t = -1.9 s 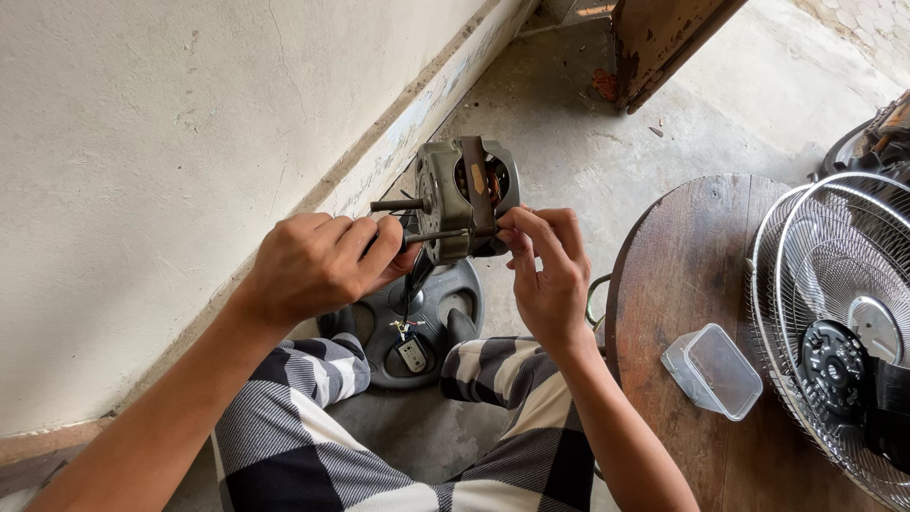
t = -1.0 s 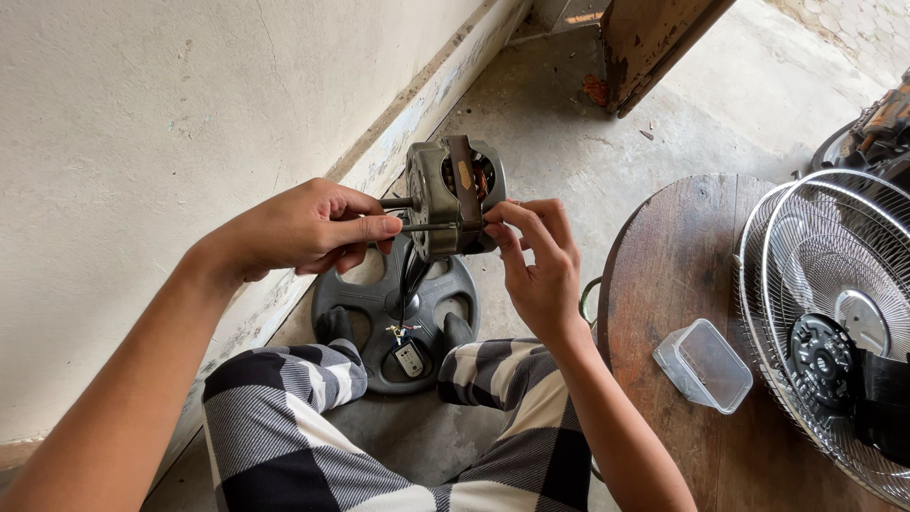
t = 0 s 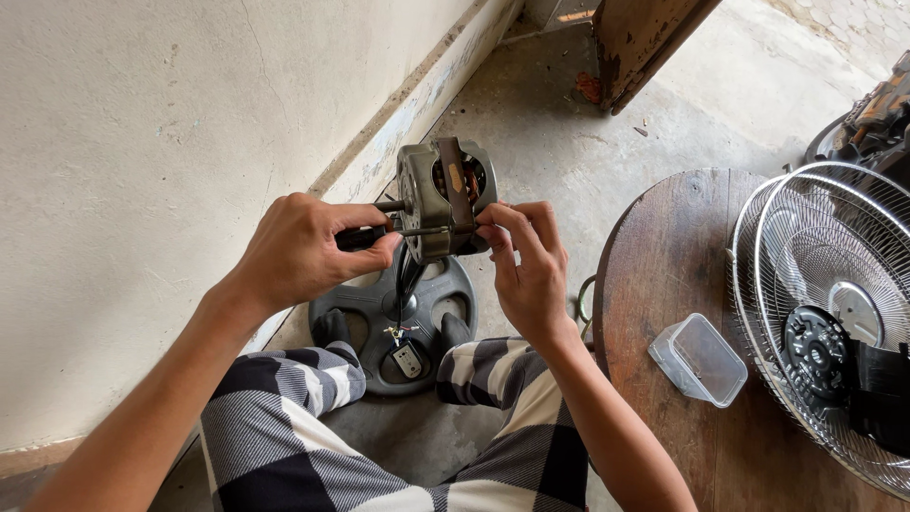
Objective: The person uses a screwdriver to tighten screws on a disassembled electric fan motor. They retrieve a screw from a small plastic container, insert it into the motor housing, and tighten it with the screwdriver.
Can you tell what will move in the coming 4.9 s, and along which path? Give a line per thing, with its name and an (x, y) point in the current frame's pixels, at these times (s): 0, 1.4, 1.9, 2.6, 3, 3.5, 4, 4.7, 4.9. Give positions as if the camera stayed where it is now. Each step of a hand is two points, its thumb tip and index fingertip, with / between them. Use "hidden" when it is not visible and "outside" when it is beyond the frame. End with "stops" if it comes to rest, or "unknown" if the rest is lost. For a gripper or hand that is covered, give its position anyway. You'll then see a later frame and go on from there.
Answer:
left hand: (396, 245)/(382, 240) (383, 243)/(351, 253) (402, 249)/(376, 262) (395, 264)/(384, 244) (402, 269)/(387, 244) (392, 253)/(383, 250) (400, 250)/(394, 249) (401, 257)/(391, 240) (403, 259)/(393, 241)
right hand: (491, 225)/(484, 213) (485, 232)/(485, 217) (490, 229)/(489, 216) (492, 229)/(492, 217) (494, 228)/(493, 216) (487, 230)/(491, 217) (500, 229)/(493, 215) (508, 225)/(492, 218) (510, 224)/(493, 218)

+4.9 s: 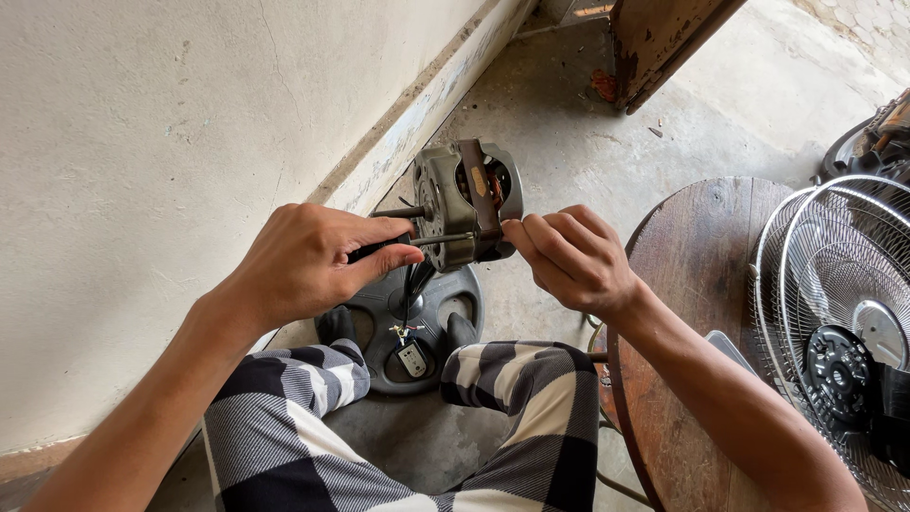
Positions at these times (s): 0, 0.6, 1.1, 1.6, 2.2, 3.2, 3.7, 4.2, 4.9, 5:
left hand: (415, 266)/(404, 246) (407, 276)/(406, 240) (409, 271)/(405, 233) (405, 250)/(382, 259) (417, 252)/(384, 268) (422, 268)/(376, 263) (418, 263)/(377, 259) (415, 258)/(385, 248) (413, 256)/(375, 270) (417, 259)/(379, 266)
right hand: (524, 231)/(508, 225) (529, 231)/(508, 226) (531, 233)/(509, 222) (507, 237)/(506, 226) (518, 231)/(503, 226) (525, 233)/(509, 226) (525, 235)/(509, 228) (506, 237)/(505, 223) stops

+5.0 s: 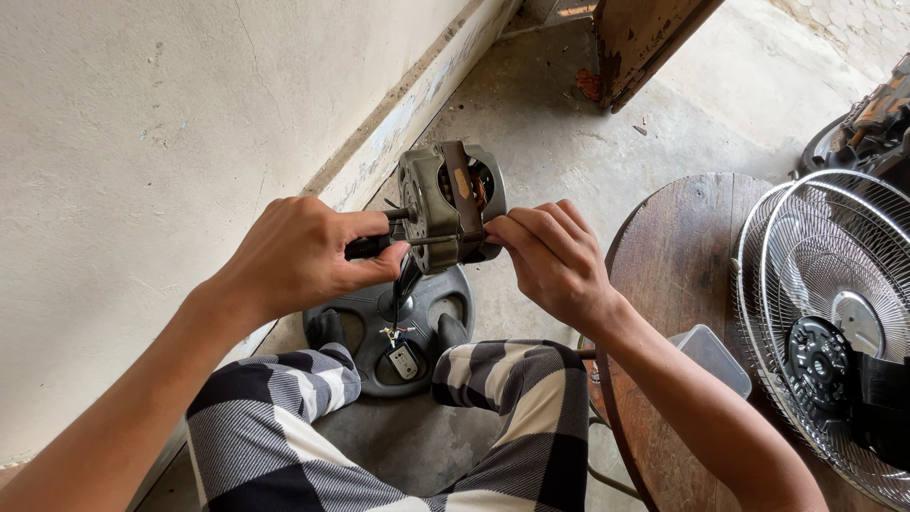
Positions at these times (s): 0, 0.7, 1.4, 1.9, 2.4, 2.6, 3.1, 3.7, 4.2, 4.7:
left hand: (405, 259)/(367, 267) (407, 261)/(368, 256) (405, 260)/(370, 241) (409, 259)/(392, 254) (416, 259)/(380, 251) (415, 259)/(378, 244) (412, 250)/(373, 228) (409, 262)/(375, 235) (386, 240)/(377, 247) (399, 252)/(386, 258)

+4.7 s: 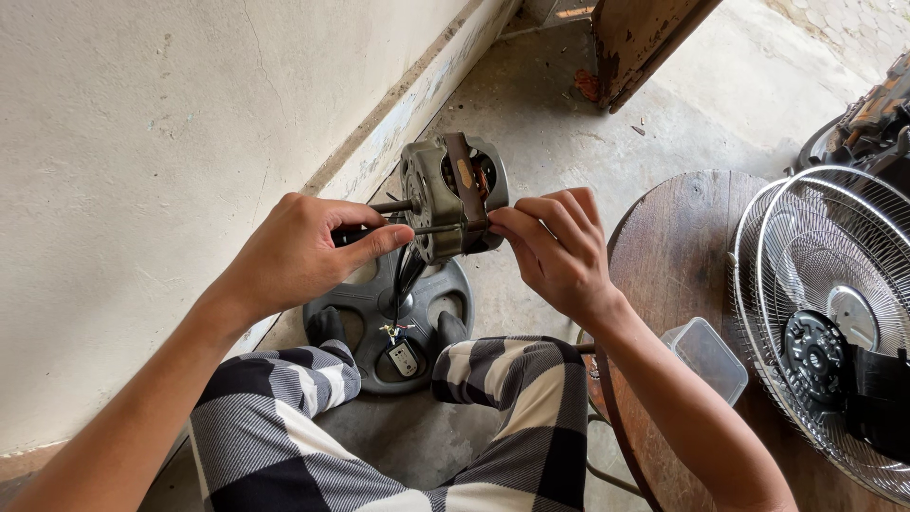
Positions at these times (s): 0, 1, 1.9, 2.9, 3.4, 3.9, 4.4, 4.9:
left hand: (402, 244)/(388, 251) (413, 260)/(395, 243) (410, 251)/(386, 230) (408, 245)/(392, 229) (410, 245)/(388, 236) (417, 247)/(386, 237) (414, 243)/(382, 226) (412, 238)/(374, 222)
right hand: (494, 228)/(497, 215) (511, 227)/(502, 221) (503, 230)/(500, 221) (506, 227)/(498, 214) (502, 228)/(495, 214) (511, 227)/(499, 216) stops

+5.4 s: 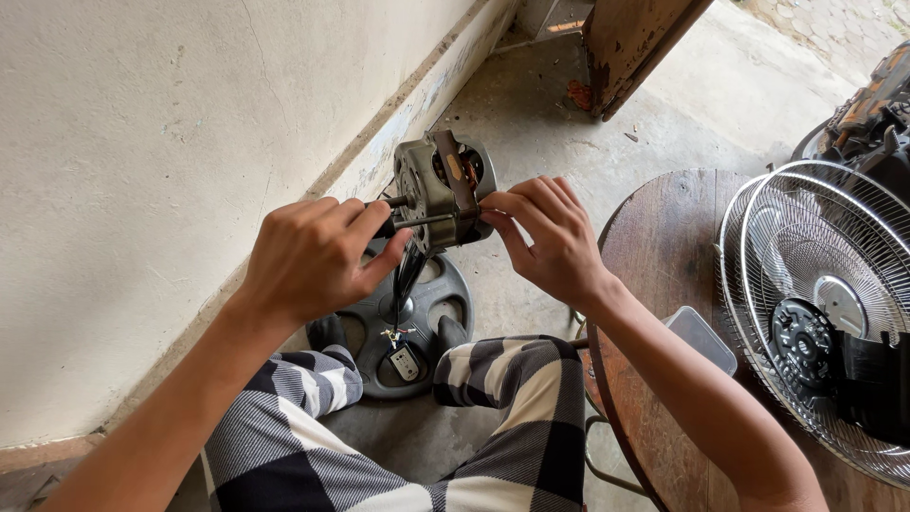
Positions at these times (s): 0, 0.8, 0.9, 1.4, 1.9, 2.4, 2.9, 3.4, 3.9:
black-handled screwdriver: (390, 226) (387, 230) (387, 227) (394, 229) (395, 230) (394, 228) (385, 225) (393, 210) (375, 212)
left hand: (408, 239)/(381, 221) (387, 246)/(390, 233) (394, 238)/(397, 228) (392, 251)/(395, 226) (392, 253)/(390, 223) (388, 249)/(389, 212) (406, 244)/(388, 220) (431, 240)/(416, 233) (401, 225)/(402, 218)

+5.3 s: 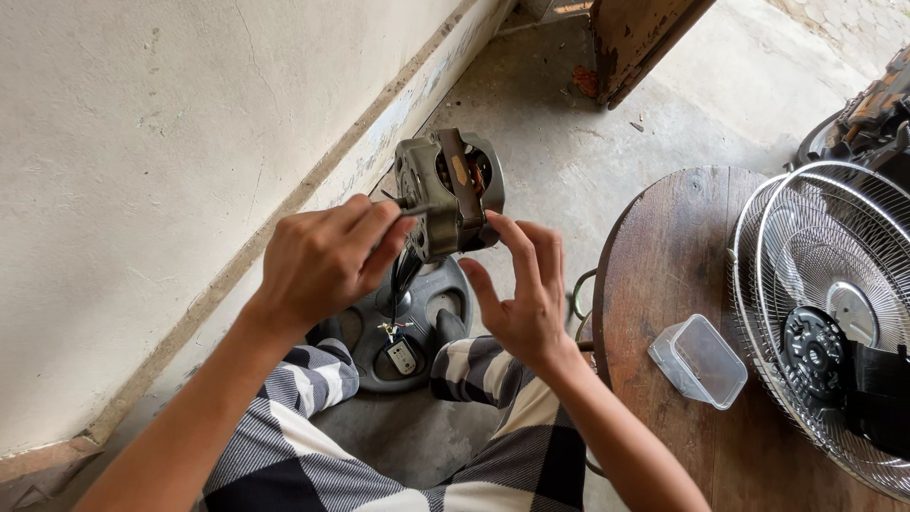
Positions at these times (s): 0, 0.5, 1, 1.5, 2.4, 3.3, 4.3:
black-handled screwdriver: (395, 216) (358, 154) (352, 180) (379, 221) (379, 188) (397, 222) (434, 245)
metal fan motor: (449, 192) (452, 190) (447, 193) (451, 200) (461, 194) (462, 192) (466, 182)
left hand: (410, 228)/(393, 227) (391, 149)/(389, 147) (381, 186)/(385, 176) (412, 228)/(386, 162) (435, 238)/(416, 145) (467, 251)/(410, 176) (446, 253)/(448, 213)
right hand: (463, 262)/(496, 214) (428, 268)/(494, 217) (414, 278)/(495, 218) (449, 263)/(515, 208) (482, 247)/(518, 176) (498, 248)/(520, 202) (487, 241)/(517, 190)

